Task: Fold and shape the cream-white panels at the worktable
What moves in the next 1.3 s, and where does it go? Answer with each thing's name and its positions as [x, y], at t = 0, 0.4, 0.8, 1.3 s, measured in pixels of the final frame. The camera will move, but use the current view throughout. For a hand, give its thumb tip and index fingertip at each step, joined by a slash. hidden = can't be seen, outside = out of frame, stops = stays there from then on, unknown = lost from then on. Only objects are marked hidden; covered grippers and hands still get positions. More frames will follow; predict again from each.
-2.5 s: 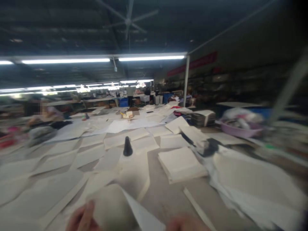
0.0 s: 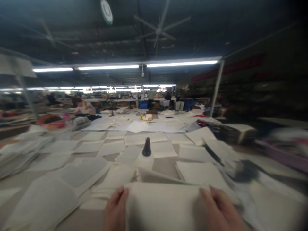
cream-white layered fabric panel: [165, 210] [171, 213] [176, 216] [181, 223]
left hand: [129, 191]/[128, 191] [136, 188]/[134, 187] [141, 194]/[140, 193] [146, 196]/[142, 196]
right hand: [205, 193]/[208, 201] [213, 193]/[217, 204] [218, 195]/[223, 208] [222, 199]/[226, 212]

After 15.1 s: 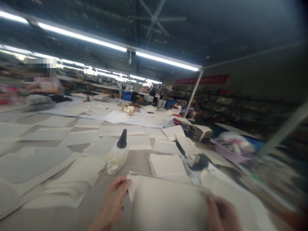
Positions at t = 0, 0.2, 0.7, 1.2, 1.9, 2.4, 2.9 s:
cream-white layered fabric panel: [168, 209] [168, 208] [166, 213] [167, 216] [165, 217] [164, 217] [162, 218]
left hand: [130, 180]/[130, 184] [130, 181]/[129, 187] [133, 184]/[129, 188] [132, 186]/[126, 183] [129, 186]/[125, 196] [131, 186]/[127, 193] [130, 186]/[124, 195]
right hand: [206, 197]/[209, 201] [208, 195]/[209, 201] [209, 200]/[211, 205] [211, 201]/[211, 207] [207, 200]/[207, 205] [206, 201]/[206, 205] [204, 202]/[204, 207]

